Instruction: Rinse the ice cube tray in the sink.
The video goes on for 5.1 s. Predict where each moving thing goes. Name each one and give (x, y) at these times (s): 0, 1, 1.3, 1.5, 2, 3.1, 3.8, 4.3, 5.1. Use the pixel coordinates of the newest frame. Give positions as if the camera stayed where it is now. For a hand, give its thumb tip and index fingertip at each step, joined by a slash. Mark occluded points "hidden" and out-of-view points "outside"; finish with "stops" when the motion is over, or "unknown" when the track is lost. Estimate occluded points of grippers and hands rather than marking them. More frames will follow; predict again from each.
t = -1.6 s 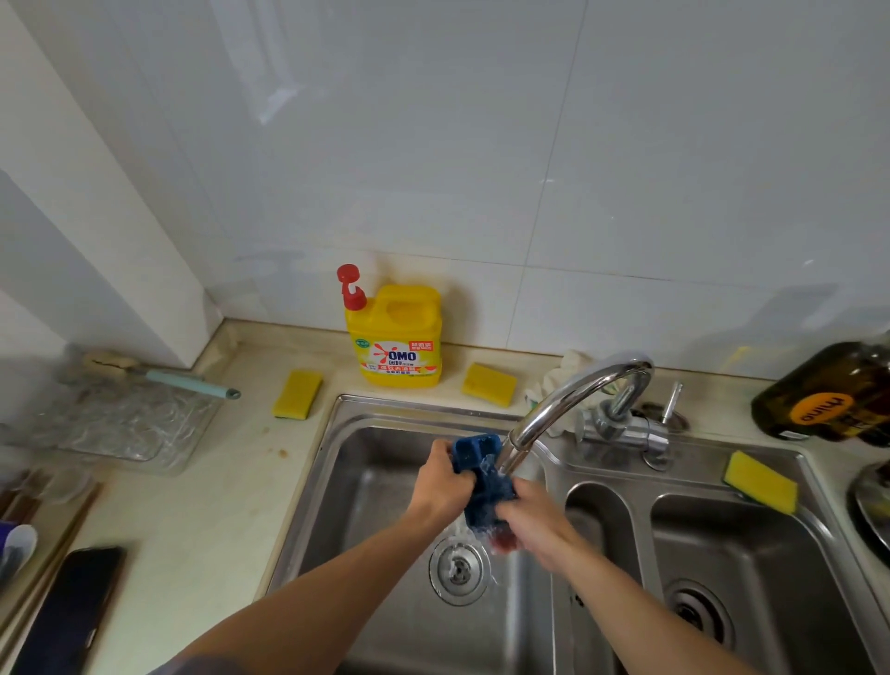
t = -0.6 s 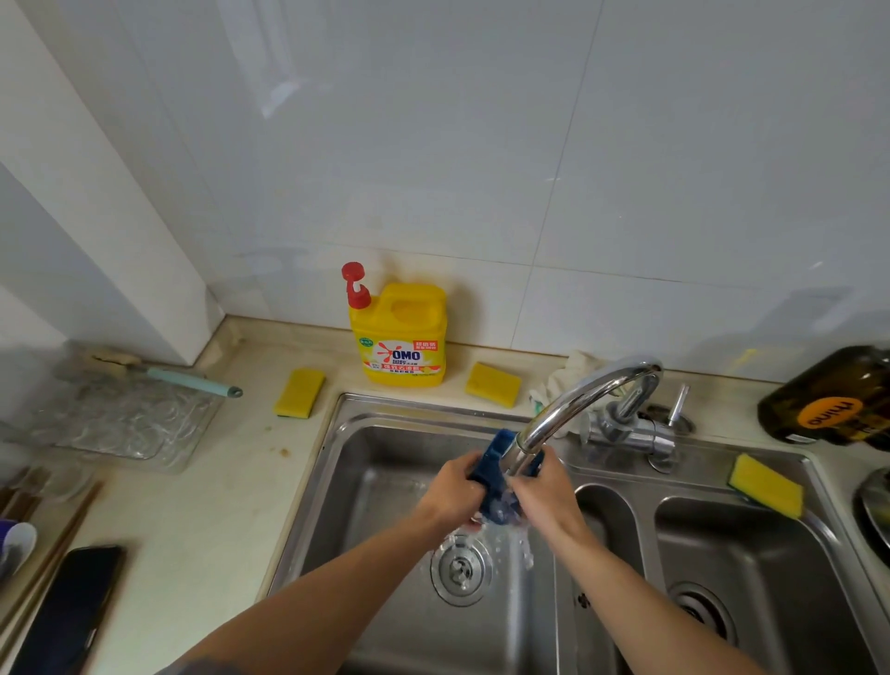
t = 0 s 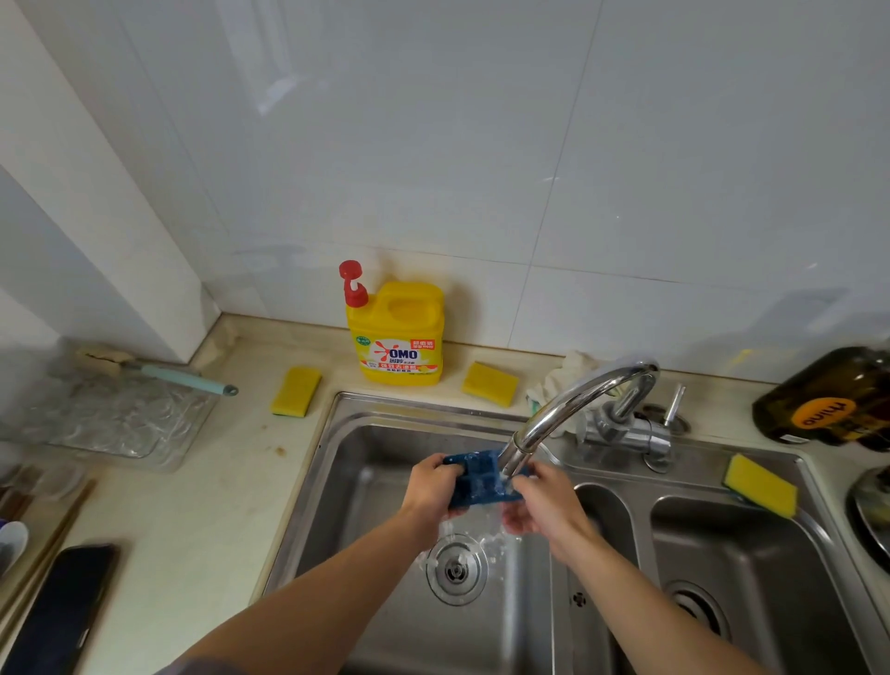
blue six-cell ice cube tray: (484, 477) (519, 472) (510, 470) (487, 475) (477, 471) (509, 480) (533, 498) (480, 486) (500, 488)
left hand: (458, 471)/(467, 467) (484, 472)/(505, 476) (475, 460)/(489, 467) (459, 444)/(459, 456) (460, 444)/(450, 446) (468, 461)/(481, 464) (497, 484)/(511, 491) (440, 451)/(446, 465) (457, 462)/(465, 471)
right hand: (513, 484)/(508, 476) (543, 465)/(541, 450) (534, 471)/(535, 459) (512, 486)/(504, 479) (498, 485)/(490, 474) (554, 482)/(543, 472) (576, 501)/(562, 490) (521, 505)/(513, 488) (543, 504)/(535, 480)

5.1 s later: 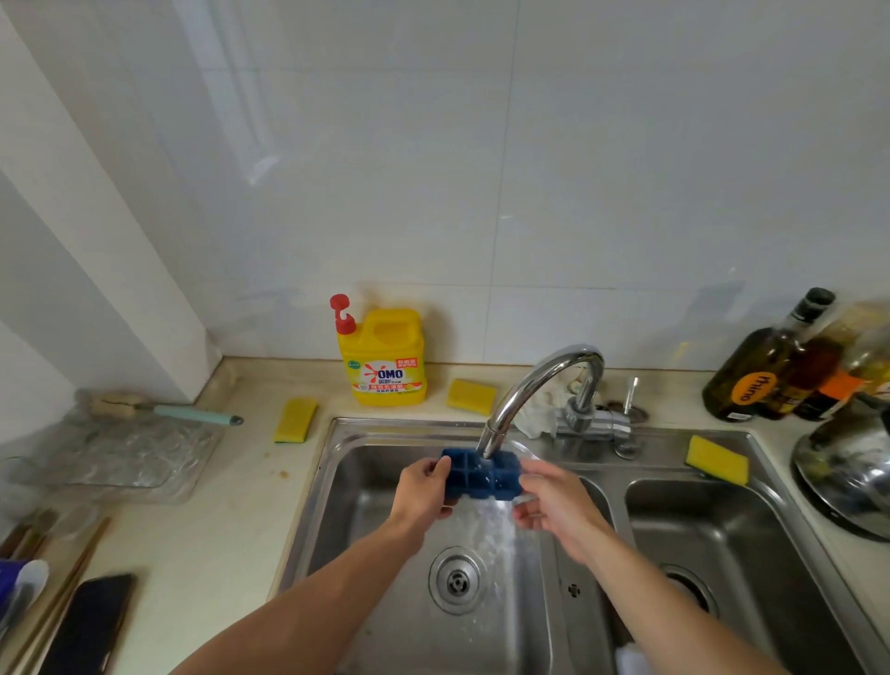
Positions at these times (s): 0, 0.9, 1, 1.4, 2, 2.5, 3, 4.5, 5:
blue six-cell ice cube tray: (483, 475) (490, 466) (494, 462) (499, 454) (472, 447) (525, 484) (626, 484) outside outside
left hand: (443, 457)/(451, 465) (459, 469)/(474, 461) (464, 469)/(479, 459) (470, 451)/(479, 458) (446, 432)/(448, 427) (492, 478)/(503, 483) (525, 511)/(527, 524) (738, 589)/(726, 563) (833, 563)/(839, 555)
right hand: (521, 483)/(512, 463) (531, 467)/(520, 448) (535, 466)/(522, 447) (536, 458)/(532, 448) (501, 465)/(492, 467) (540, 477)/(531, 503) (615, 515)/(630, 491) (887, 651)/(884, 603) outside

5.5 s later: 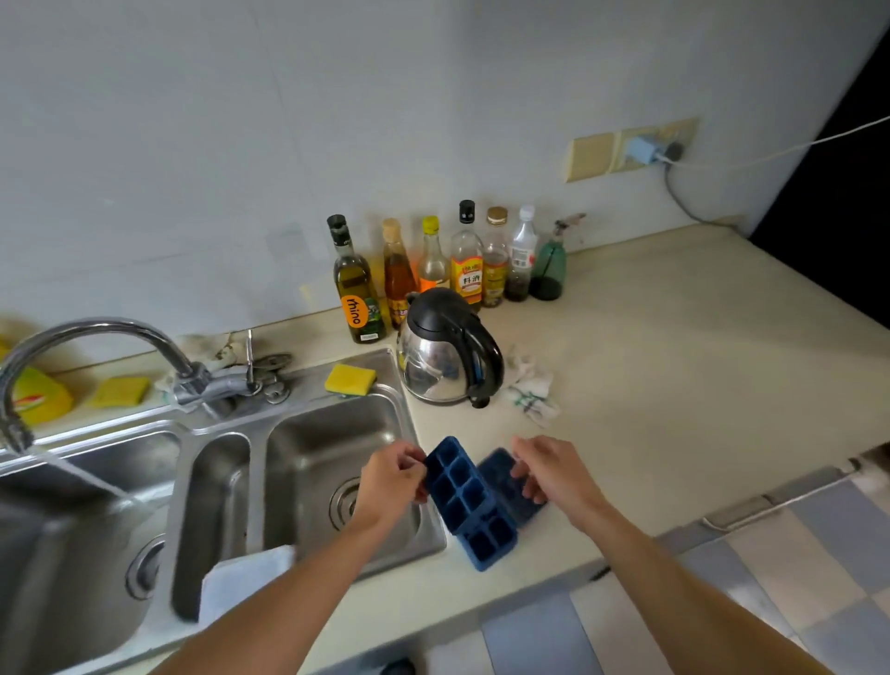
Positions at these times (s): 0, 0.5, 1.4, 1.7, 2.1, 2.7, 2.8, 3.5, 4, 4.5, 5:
blue six-cell ice cube tray: (456, 483) (475, 509) (466, 509) stops
blue six-cell ice cube tray: (509, 486) (510, 485) (287, 429) (135, 483) (86, 498) (56, 484) (58, 482) (92, 474) (88, 463) (109, 448) (102, 458)
translucent plastic ice tray lid: (510, 482) (510, 481) (290, 425) (144, 478) (106, 490) (87, 480) (92, 479) (111, 496) (193, 463) (269, 581) (271, 592)
left hand: (412, 473)/(425, 467) (430, 493)/(442, 491) (239, 448)/(281, 456) (79, 484)/(149, 471) (46, 479)/(110, 485) (44, 453)/(84, 476) (51, 453)/(85, 475) (78, 456)/(91, 479) (78, 452)/(84, 463) (79, 446)/(98, 444) (74, 453)/(105, 448)
right hand: (512, 438)/(512, 461) (537, 490)/(549, 499) (330, 413)/(313, 424) (165, 471)/(156, 489) (41, 513)/(79, 486) outside/(30, 479) (3, 483)/(33, 480) (45, 469)/(90, 460) (130, 496)/(167, 464) (254, 597)/(254, 543) (265, 574)/(240, 512)

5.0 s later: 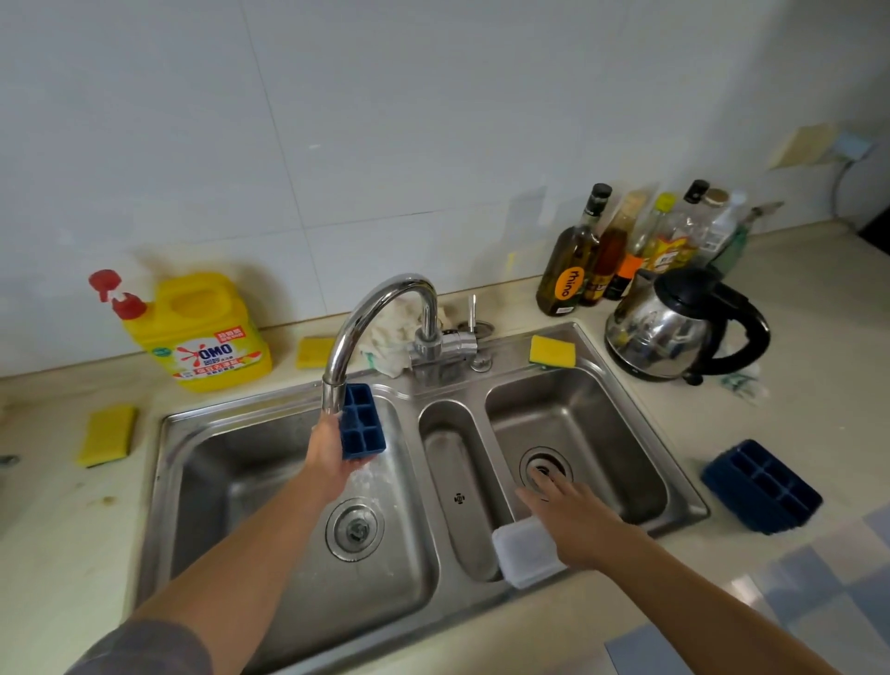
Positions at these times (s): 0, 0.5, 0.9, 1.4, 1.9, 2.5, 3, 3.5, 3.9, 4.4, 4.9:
blue six-cell ice cube tray: (359, 422) (345, 440) (348, 440) (349, 424) (325, 424) (323, 422) (335, 427) (340, 431) (343, 430) (338, 443) (345, 465)
left hand: (343, 416)/(359, 411) (330, 412)/(350, 423) (336, 434)/(347, 429) (329, 441)/(338, 435) (296, 443)/(304, 433) (315, 429)/(297, 422) (327, 435)/(325, 424) (340, 440)/(344, 420) (327, 434)/(336, 415) (330, 427)/(343, 430) (342, 425)/(346, 437)
right hand: (567, 537)/(516, 478) (379, 463)/(389, 422) (365, 433)/(362, 435) (370, 434)/(355, 410) (345, 429)/(345, 423) (350, 430)/(345, 420) (352, 428)/(349, 443) (344, 422)/(344, 416) (352, 422)/(349, 433) (344, 429)/(346, 437) (357, 433)/(344, 437)

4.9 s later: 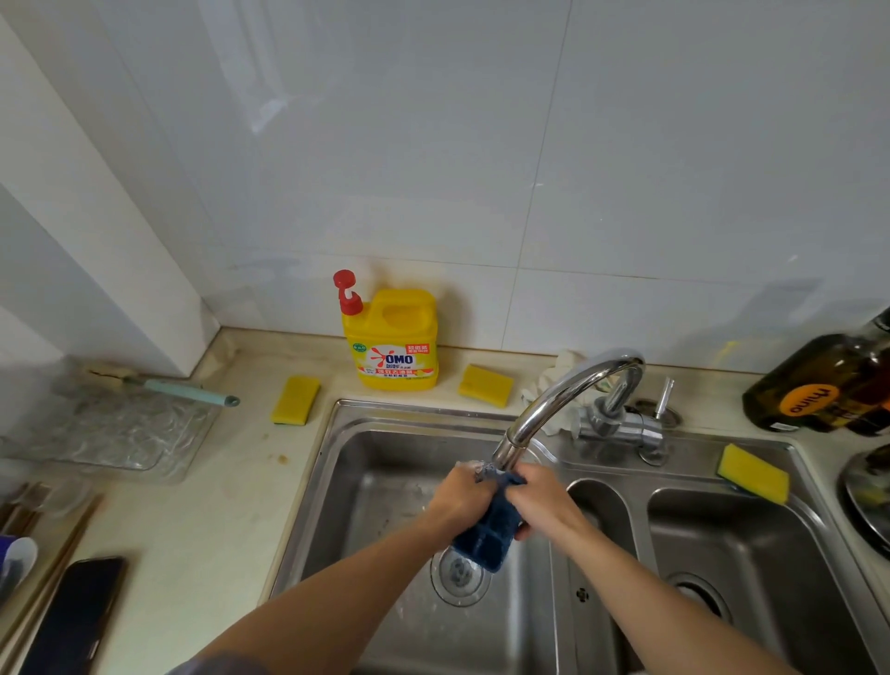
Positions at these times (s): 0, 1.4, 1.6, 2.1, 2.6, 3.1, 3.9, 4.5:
blue six-cell ice cube tray: (489, 520) (485, 482) (495, 478) (521, 469) (524, 470) (484, 472) (496, 455) (513, 488)
left hand: (497, 477)/(498, 491) (468, 491)/(478, 467) (474, 485)/(482, 468) (486, 463)/(508, 465) (483, 467)/(507, 473) (453, 438)/(458, 453) (458, 435)/(467, 437) (475, 482)/(489, 508)
right hand: (509, 492)/(495, 490) (502, 464)/(502, 462) (514, 468)/(515, 463) (542, 446)/(537, 437) (548, 449)/(542, 443) (507, 469)/(499, 465) (529, 448)/(511, 446) (549, 467)/(540, 475)

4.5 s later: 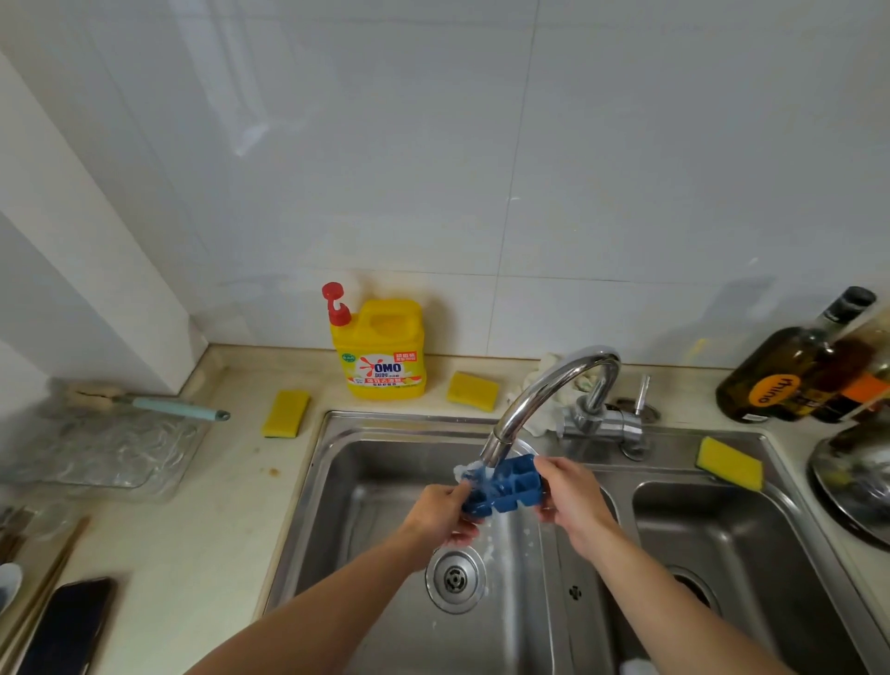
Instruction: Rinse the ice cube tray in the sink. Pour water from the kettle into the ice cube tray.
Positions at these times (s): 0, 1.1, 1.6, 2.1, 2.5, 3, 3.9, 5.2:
blue six-cell ice cube tray: (502, 486) (470, 489) (492, 478) (522, 488) (477, 498) (515, 510) (587, 515) (813, 607)
left hand: (465, 482)/(480, 507) (433, 458)/(435, 483) (454, 473)/(477, 478) (497, 466)/(515, 485) (471, 470)/(467, 490) (504, 490)/(505, 500) (573, 547)/(579, 514) (789, 637)/(803, 584)
right hand: (535, 463)/(527, 471) (502, 498)/(491, 493) (524, 462)/(514, 450) (573, 449)/(582, 436) (623, 378)/(641, 382) (589, 448)/(591, 440) (606, 541)/(615, 489) (853, 640)/(837, 613)

